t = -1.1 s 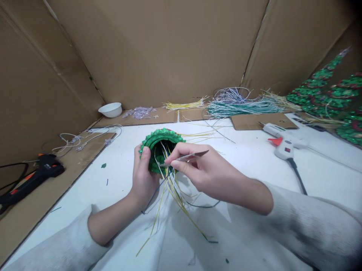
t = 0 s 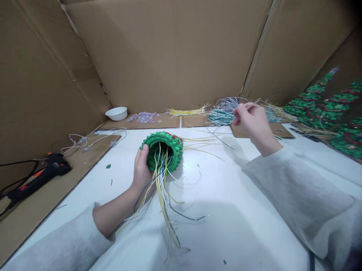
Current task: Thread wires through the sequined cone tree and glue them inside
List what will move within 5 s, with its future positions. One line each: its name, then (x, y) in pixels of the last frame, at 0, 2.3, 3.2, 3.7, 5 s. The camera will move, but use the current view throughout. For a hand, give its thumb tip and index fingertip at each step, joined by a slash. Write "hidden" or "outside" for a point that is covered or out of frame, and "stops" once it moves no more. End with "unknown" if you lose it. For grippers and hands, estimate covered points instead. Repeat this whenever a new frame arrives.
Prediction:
green sequined cone tree: (162, 150) hidden (182, 161) stops
pink patterned tweezers: (243, 113) (278, 105) (304, 86) (316, 79) (355, 43)
right hand: (238, 105)/(234, 114) (254, 117)/(254, 122) (258, 118)/(255, 124) (262, 125)/(267, 128) (303, 89)/(301, 95)

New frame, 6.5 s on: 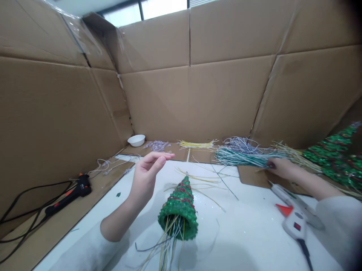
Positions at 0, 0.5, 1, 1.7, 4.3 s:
left hand: (166, 157)/(170, 158) (165, 154)/(169, 155) (152, 154)/(151, 160) (159, 173)/(156, 175) unknown
right hand: (269, 167)/(269, 169) (269, 163)/(269, 164) (246, 166)/(243, 168) (214, 197)/(214, 199) unknown

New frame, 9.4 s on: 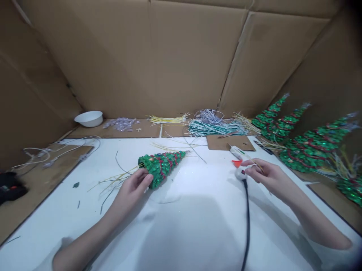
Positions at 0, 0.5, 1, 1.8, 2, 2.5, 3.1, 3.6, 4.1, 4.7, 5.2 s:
green sequined cone tree: (161, 165) (160, 165) (159, 162) (161, 169) (164, 172) (172, 164) (165, 169) (167, 169) (163, 170) (165, 171) (162, 172)
yellow and white wire pair: (255, 167) (199, 146) (203, 139) (189, 136) (193, 136) (212, 123) (206, 132) (204, 132) (196, 132) (198, 131) (194, 137)
left hand: (153, 175)/(151, 181) (153, 162)/(155, 172) (150, 173)/(148, 173) (137, 176)/(147, 172) (137, 174)/(150, 171) (151, 187)/(157, 165) (141, 178)/(143, 166) (146, 188)/(144, 167) (135, 175)/(137, 172) (136, 179)/(141, 166) (137, 180)/(135, 163)
right hand: (243, 168)/(240, 167) (200, 148)/(198, 157) (203, 141)/(203, 145) (190, 145)/(195, 145) (191, 141)/(197, 145) (200, 130)/(208, 143) (193, 137)/(198, 143) (196, 142)/(204, 147) (193, 143)/(207, 150) (194, 137)/(205, 150) (190, 138)/(197, 153)

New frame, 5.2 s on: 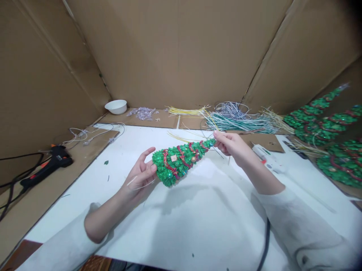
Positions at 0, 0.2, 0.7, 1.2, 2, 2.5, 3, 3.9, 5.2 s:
yellow and white wire pair: (215, 129) (211, 130) (219, 134) (187, 158) (184, 157) (181, 155) (178, 153) (179, 154) (179, 158)
left hand: (158, 165)/(155, 149) (158, 163)/(154, 146) (156, 164)/(148, 142) (166, 164)/(155, 144) (170, 157)/(158, 144) (168, 160)/(169, 156) (166, 160)/(174, 159) (167, 161)/(174, 159) (168, 161)/(169, 168)
right hand: (212, 130)/(217, 146) (208, 133)/(214, 148) (219, 131)/(219, 143) (194, 159)/(191, 166) (190, 157)/(191, 164) (187, 152)/(185, 156) (180, 151)/(182, 155) (183, 150)/(180, 151) (185, 156)/(192, 163)

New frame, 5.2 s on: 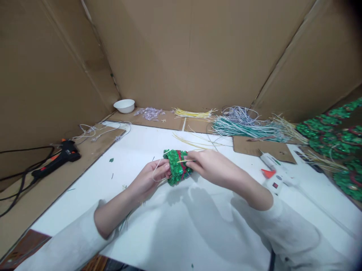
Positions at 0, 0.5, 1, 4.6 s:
left hand: (172, 164)/(173, 171) (171, 167)/(170, 173) (174, 172)/(175, 175) (174, 171)/(172, 170)
right hand: (191, 160)/(197, 168) (187, 157)/(186, 157) (182, 160)/(186, 157) unknown

